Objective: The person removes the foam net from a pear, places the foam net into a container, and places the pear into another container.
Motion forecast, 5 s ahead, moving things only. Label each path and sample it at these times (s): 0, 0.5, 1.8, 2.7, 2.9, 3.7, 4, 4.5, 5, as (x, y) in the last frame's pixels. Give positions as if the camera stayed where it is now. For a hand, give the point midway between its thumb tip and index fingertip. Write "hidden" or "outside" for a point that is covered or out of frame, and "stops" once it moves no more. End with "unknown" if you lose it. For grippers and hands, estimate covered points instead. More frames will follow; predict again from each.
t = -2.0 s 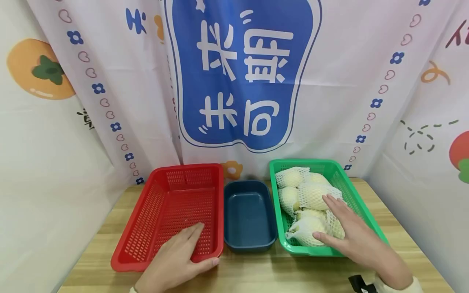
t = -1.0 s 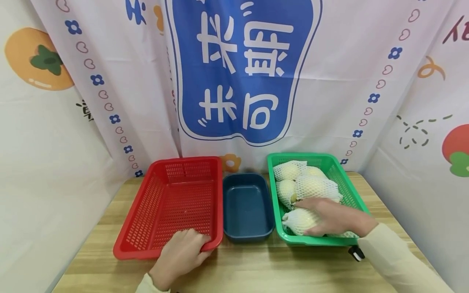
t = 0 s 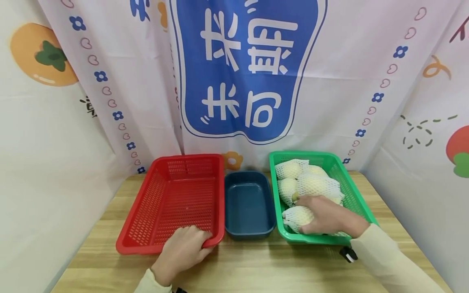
yellow pear: (301, 218) (302, 209) (266, 262) (259, 271) (261, 271) (264, 273) stops
white foam net: (299, 218) (299, 209) (261, 264) (255, 272) (257, 272) (261, 274) (262, 273) stops
left hand: (203, 248) (204, 247) (204, 247) (204, 247) (204, 246) (227, 289) (231, 291) (233, 281) (234, 275)
right hand: (289, 215) (292, 210) (253, 262) (248, 270) (250, 271) (257, 270) stops

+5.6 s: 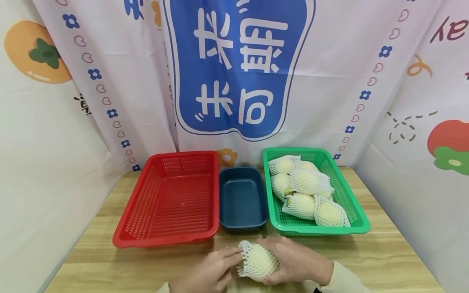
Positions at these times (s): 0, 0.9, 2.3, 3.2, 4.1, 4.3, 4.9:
yellow pear: (260, 261) (257, 261) (246, 262) (237, 267) stops
white foam net: (257, 260) (259, 259) (254, 261) (261, 236) (235, 185) (236, 204) (241, 214)
left hand: (235, 263) (250, 260) (241, 265) (235, 266) stops
right hand: (252, 259) (246, 261) (253, 266) (270, 240) (243, 193) (237, 203) (263, 210)

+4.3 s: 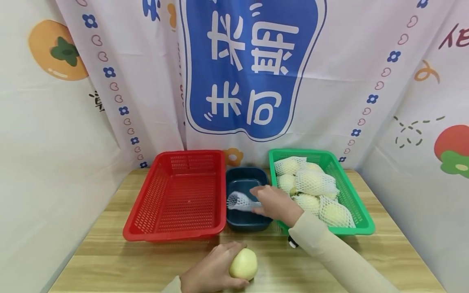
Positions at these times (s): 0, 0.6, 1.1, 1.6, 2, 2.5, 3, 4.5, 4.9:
yellow pear: (243, 265) (243, 264) (244, 264) (241, 266) (220, 229) (202, 209) (207, 216) stops
white foam net: (243, 202) (248, 211) stops
left hand: (242, 263) (242, 264) (242, 263) (241, 266) (217, 231) (195, 213) (202, 219) (217, 226) (214, 226)
right hand: (244, 201) (269, 208) (275, 226) stops

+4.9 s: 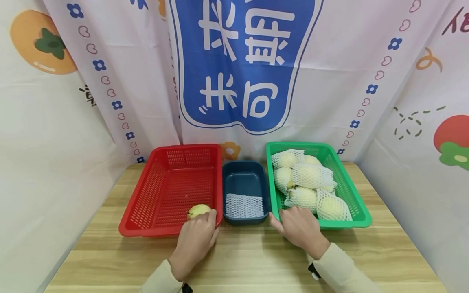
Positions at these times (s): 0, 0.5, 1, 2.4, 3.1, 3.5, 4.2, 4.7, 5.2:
yellow pear: (309, 177) (309, 177) (309, 177) (302, 163) (271, 228) (257, 252) (261, 250) stops
white foam net: (313, 177) (313, 177) (313, 177) (299, 163) (268, 232) (255, 255) (258, 252) (259, 250) (259, 246)
left hand: (210, 222) (211, 222) (210, 223) (209, 223) (209, 223) (209, 222) (235, 261) (237, 251) (248, 246)
right hand: (273, 220) (274, 225) (296, 171) (289, 164) (259, 228) (249, 251) (250, 250) (250, 249) (245, 249)

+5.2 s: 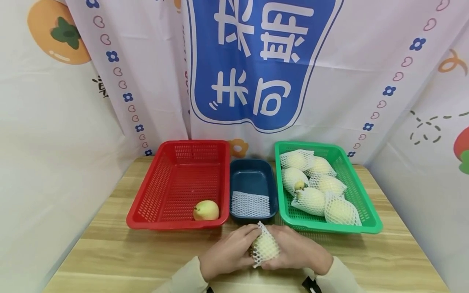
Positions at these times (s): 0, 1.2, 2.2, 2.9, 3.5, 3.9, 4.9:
yellow pear: (266, 247) (262, 246) (252, 245) (246, 243) stops
white foam net: (265, 246) (264, 245) (262, 243) (273, 235) (261, 192) (250, 168) (242, 172)
left hand: (254, 245) (254, 245) (248, 246) (244, 246) stops
right hand: (250, 248) (250, 247) (255, 248) (267, 239) (260, 196) (251, 171) (240, 172)

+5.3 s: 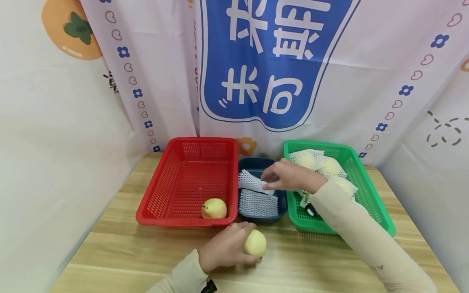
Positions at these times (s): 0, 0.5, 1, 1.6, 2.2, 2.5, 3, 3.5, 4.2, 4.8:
yellow pear: (254, 243) (255, 243) (257, 244) (249, 244) (202, 191) (191, 200) (192, 210) stops
left hand: (252, 245) (252, 244) (253, 244) (243, 246) (196, 197) (188, 203) (190, 210) (196, 192) (221, 223) (221, 218)
right hand: (255, 186) (282, 198) (287, 220) stops

